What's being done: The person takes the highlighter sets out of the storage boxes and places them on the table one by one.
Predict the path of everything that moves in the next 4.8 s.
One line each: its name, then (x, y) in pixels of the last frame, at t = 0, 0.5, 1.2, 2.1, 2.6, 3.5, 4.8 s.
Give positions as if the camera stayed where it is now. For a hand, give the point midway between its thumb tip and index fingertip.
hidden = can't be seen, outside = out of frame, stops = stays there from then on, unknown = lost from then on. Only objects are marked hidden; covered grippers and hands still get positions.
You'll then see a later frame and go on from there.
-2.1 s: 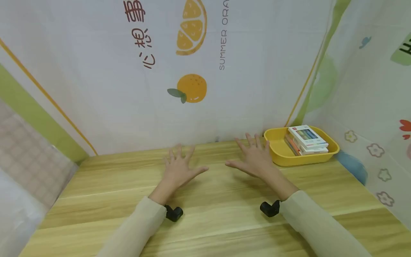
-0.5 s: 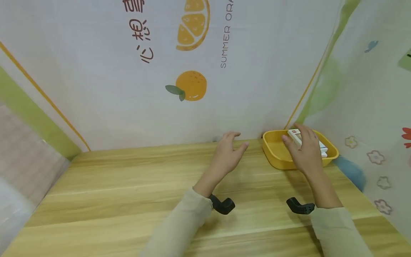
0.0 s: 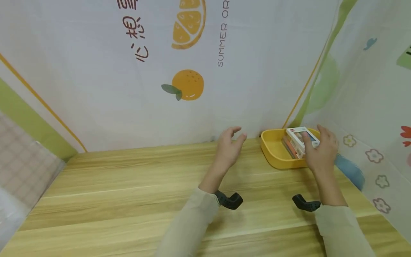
yellow plastic storage box: (298, 149) (298, 149) (298, 149) (295, 148) (293, 148) (289, 147) (282, 151)
left hand: (243, 131) (249, 140) (256, 142) (260, 149) (261, 149) (257, 144) (249, 148)
right hand: (311, 128) (328, 131) (333, 144) (327, 148) (325, 149) (329, 148) (315, 146)

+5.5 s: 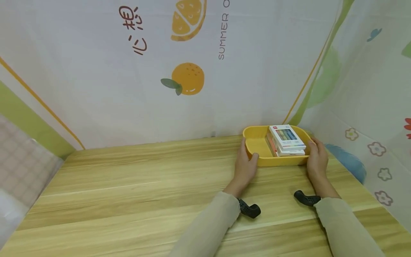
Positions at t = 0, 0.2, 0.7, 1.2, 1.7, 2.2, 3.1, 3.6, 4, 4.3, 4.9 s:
yellow plastic storage box: (279, 146) (279, 147) (276, 147) (273, 148) (264, 147) (258, 147) (246, 148) (236, 147) (227, 148) (220, 148) (205, 149)
left hand: (246, 145) (246, 145) (243, 146) (240, 147) (232, 147) (224, 145) (212, 145) (202, 146) unknown
right hand: (312, 139) (311, 138) (308, 139) (303, 141) (295, 141) (286, 142) (273, 142) (263, 143) (253, 143) (247, 143) (231, 142)

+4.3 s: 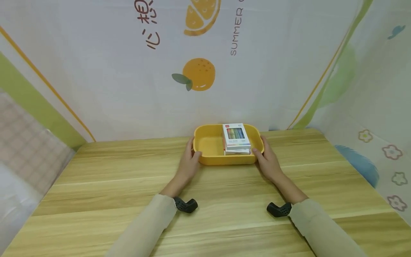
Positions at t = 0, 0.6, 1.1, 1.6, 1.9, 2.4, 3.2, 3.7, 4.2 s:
yellow plastic storage box: (229, 145) (213, 145) (210, 146) stops
left hand: (193, 143) (178, 145) (174, 145) stops
right hand: (255, 141) (239, 140) unknown

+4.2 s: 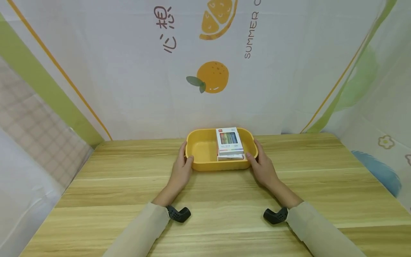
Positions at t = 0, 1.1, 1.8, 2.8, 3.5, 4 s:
yellow plastic storage box: (222, 150) (221, 153) (220, 156) (219, 163) (218, 166) (217, 167)
left hand: (186, 148) (185, 151) (183, 155) (180, 162) (178, 167) (178, 167)
right hand: (249, 146) (249, 150) (249, 153) (248, 160) unknown

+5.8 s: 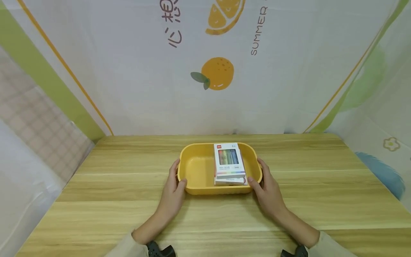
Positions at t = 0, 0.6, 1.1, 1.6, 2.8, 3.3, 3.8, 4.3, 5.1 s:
white highlighter set with rainbow window: (229, 159) (229, 159) (229, 159) (229, 159) (227, 157) (227, 157) (227, 157) (225, 158) (220, 156)
left hand: (179, 169) (180, 167) (183, 155) (201, 140) (216, 154) (217, 155) (218, 155) (217, 155) (213, 151)
right hand: (250, 168) (253, 162) (253, 151) (243, 145) (248, 152) stops

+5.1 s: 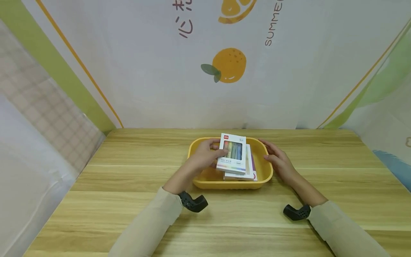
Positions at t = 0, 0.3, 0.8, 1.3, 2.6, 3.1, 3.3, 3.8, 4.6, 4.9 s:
white highlighter set with rainbow window: (232, 153) (229, 151) (225, 147) (215, 136) (195, 126) (195, 128) (193, 128) (188, 127) (188, 132) (189, 135)
left hand: (223, 146) (221, 143) (215, 138) (204, 129) (182, 121) (182, 123) (181, 124) (175, 124) (177, 128) (178, 130)

